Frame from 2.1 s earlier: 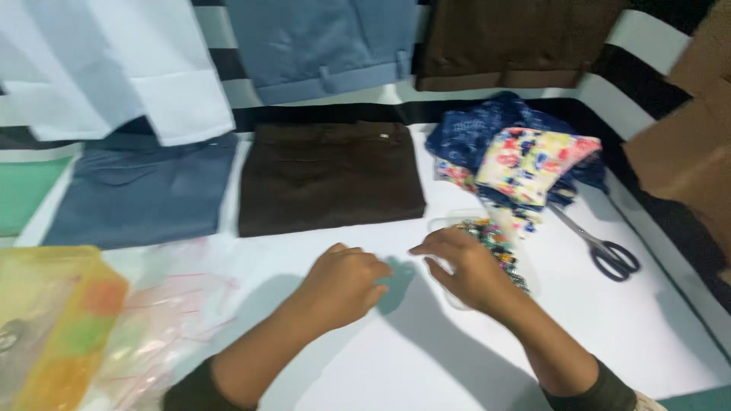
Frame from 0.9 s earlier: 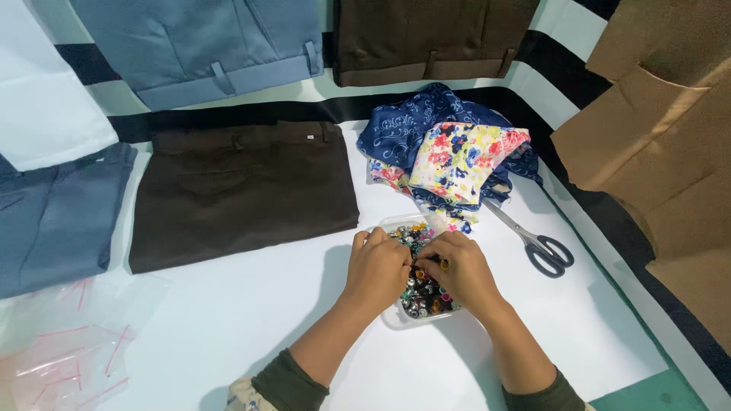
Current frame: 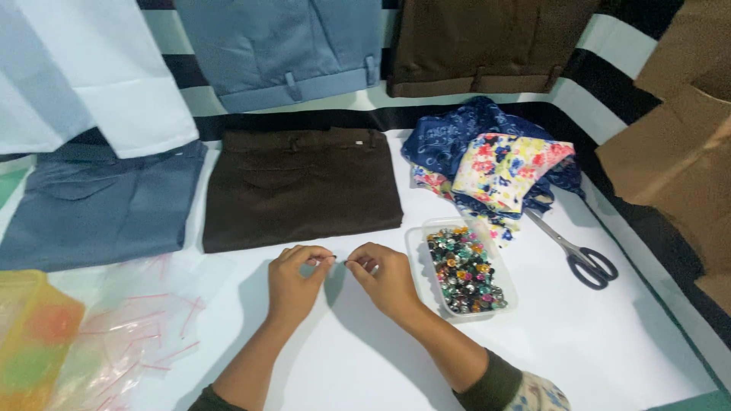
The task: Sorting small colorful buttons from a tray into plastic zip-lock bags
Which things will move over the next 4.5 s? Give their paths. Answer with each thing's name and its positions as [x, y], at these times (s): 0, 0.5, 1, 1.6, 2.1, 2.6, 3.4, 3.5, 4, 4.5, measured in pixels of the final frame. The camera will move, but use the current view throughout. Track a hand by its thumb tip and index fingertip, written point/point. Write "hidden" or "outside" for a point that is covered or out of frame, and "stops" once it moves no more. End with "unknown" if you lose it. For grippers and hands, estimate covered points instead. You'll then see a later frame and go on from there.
dark round button: [333, 259] [307, 269] stops
dark round button: [345, 261] [314, 266] stops
dark round button: hidden hidden hidden hidden hidden [332, 262] [315, 269] [313, 270] [303, 274] [303, 274]
dark round button: hidden hidden hidden hidden hidden [384, 251] [347, 264] [342, 265] [324, 272] [324, 272]
left hand: [329, 259]/[329, 257] [302, 271]/[304, 268] [344, 267]/[350, 256] [438, 266]/[431, 261] [441, 260]/[438, 261] [329, 267]/[328, 263] [317, 275]/[320, 261] [338, 277]/[343, 262] [451, 283]/[456, 277] [465, 284]/[471, 275]
right hand: [351, 265]/[350, 261] [316, 266]/[315, 263] [379, 254]/[374, 245] [456, 260]/[453, 248] [456, 260]/[453, 254] [388, 252]/[385, 252] [346, 270]/[343, 263] [377, 262]/[371, 255] [498, 279]/[487, 268] [497, 292]/[494, 282]

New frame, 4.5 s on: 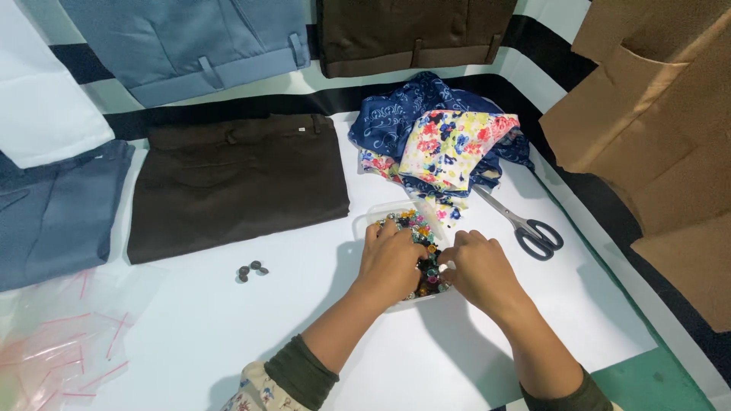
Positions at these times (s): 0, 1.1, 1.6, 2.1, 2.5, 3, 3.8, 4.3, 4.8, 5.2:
dark round button: hidden hidden hidden hidden hidden hidden [412, 259] [380, 265] [231, 277] [248, 286]
dark round button: hidden hidden hidden hidden hidden hidden hidden [396, 251] [270, 274] [261, 281]
left hand: [414, 270]/[420, 260] [396, 264]/[401, 257] [399, 248]/[406, 246] [400, 271]/[401, 267] [391, 260]/[395, 251] [415, 260]/[419, 244] [405, 262]/[410, 258] [373, 271]/[379, 264] [225, 283]/[227, 276] [239, 290]/[245, 286]
right hand: [446, 275]/[443, 264] [415, 264]/[412, 253] [415, 246]/[409, 240] [419, 266]/[413, 259] [419, 281]/[418, 274] [419, 251]/[420, 247] [423, 285]/[422, 278] [402, 252]/[401, 247] [278, 273]/[276, 271] [273, 279]/[270, 279]

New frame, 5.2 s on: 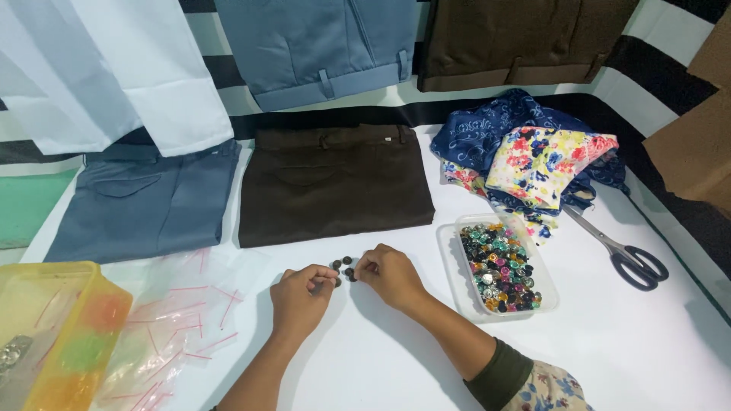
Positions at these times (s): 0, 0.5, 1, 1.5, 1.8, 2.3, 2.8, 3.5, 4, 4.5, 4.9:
left hand: [331, 283]/[336, 280] [334, 283]/[334, 270] [403, 276]/[411, 272] [491, 289]/[497, 285] [486, 296]/[488, 298] [485, 296]/[487, 302] [493, 291]/[496, 299] [495, 289]/[496, 294] [495, 298]/[493, 292] [495, 295]/[496, 290] [491, 292]/[503, 278]
right hand: [361, 276]/[358, 276] [354, 281]/[354, 276] [396, 324]/[402, 329] [525, 291]/[527, 289] [511, 304]/[515, 302] [524, 287]/[517, 294] [518, 284]/[512, 293] [516, 282]/[513, 281] [512, 284]/[513, 281] [512, 280]/[514, 278] [511, 277]/[516, 278]

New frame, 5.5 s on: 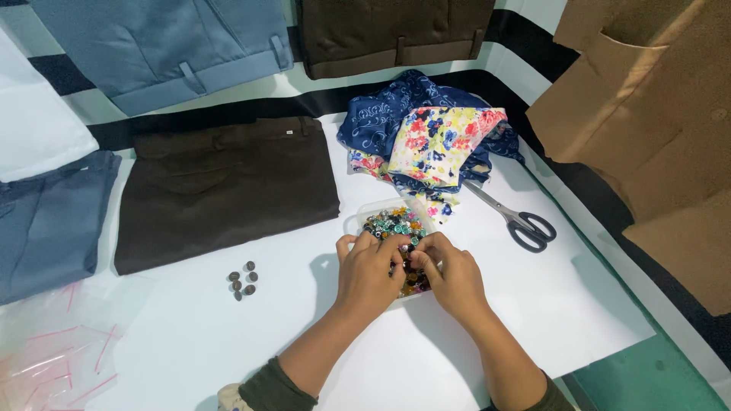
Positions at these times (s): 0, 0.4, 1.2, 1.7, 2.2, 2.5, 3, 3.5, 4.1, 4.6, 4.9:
dark round button: hidden [411, 255] [393, 253] [391, 251] [393, 252] [393, 252] [393, 252] [382, 259] [228, 292] [241, 305] [241, 305]
dark round button: hidden hidden hidden hidden hidden hidden hidden [393, 257] [267, 283] [250, 302] [251, 303]
left hand: [395, 267]/[405, 246] [409, 264]/[408, 251] [390, 257]/[387, 262] [389, 254]/[387, 251] [388, 254]/[388, 253] [388, 254]/[388, 254] [389, 253]/[389, 253] [379, 259]/[379, 261] [227, 297]/[222, 292] [240, 310]/[238, 298] [234, 306]/[231, 293]
right hand: [412, 255]/[417, 255] [412, 250]/[414, 251] [404, 274]/[399, 265] [398, 287]/[394, 272] [405, 284]/[395, 270] [405, 290]/[394, 279] [396, 283]/[395, 276] [398, 261]/[397, 260] [280, 287]/[279, 282] [260, 305]/[266, 304] [265, 304]/[271, 303]

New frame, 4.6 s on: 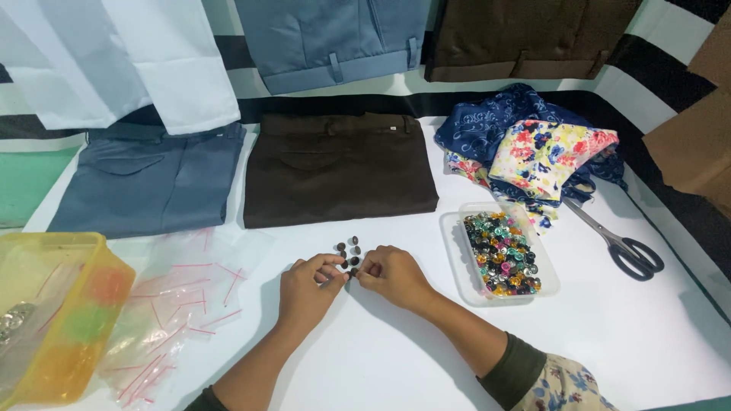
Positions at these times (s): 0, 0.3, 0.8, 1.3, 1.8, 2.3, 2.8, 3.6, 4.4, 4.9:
small clear zip-lock bag: hidden hidden hidden hidden [199, 276] [197, 270] [194, 258] [299, 255] [317, 260] [316, 262]
left hand: [343, 279]/[343, 267] [339, 274]/[338, 262] [268, 251]/[273, 238] [180, 259]/[180, 246] [189, 282]/[182, 247] [185, 269]/[182, 250] [187, 250]/[164, 237] [308, 242]/[298, 252] [334, 277]/[310, 272] [334, 271]/[321, 237]
right hand: [361, 278]/[365, 278] [363, 278]/[368, 279] [277, 334]/[279, 330] [239, 288]/[223, 272] [210, 273]/[207, 270] [214, 262]/[206, 261] [216, 242]/[200, 237] [337, 227]/[333, 218] [318, 256]/[316, 253] [329, 263]/[318, 253]

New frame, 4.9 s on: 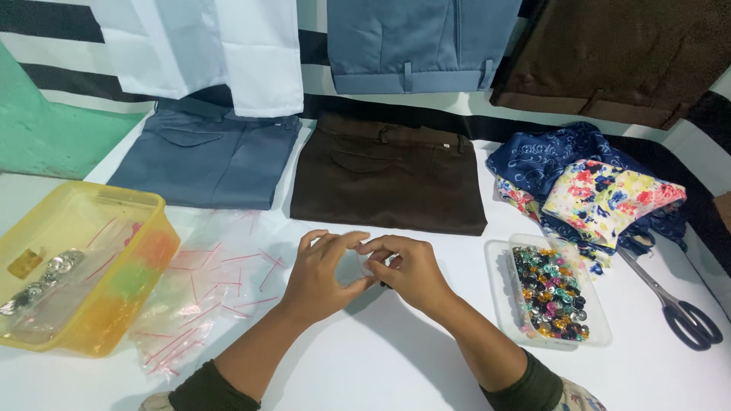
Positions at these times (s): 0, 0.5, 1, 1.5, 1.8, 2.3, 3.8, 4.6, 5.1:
dark round button: [381, 253] [381, 253] [381, 253] [381, 253] [381, 251] [369, 242] [334, 267] stops
left hand: [371, 276]/[367, 239] [373, 272]/[370, 238] [365, 260]/[363, 236] [365, 261]/[367, 234] [368, 264]/[367, 231] stops
right hand: [369, 268]/[360, 255] [374, 259]/[376, 240] [396, 243]/[393, 228] [387, 250]/[382, 247] [385, 252]/[384, 250] [374, 238]/[372, 237] [370, 249]/[371, 246] [389, 269]/[390, 267] [376, 248]/[378, 248]

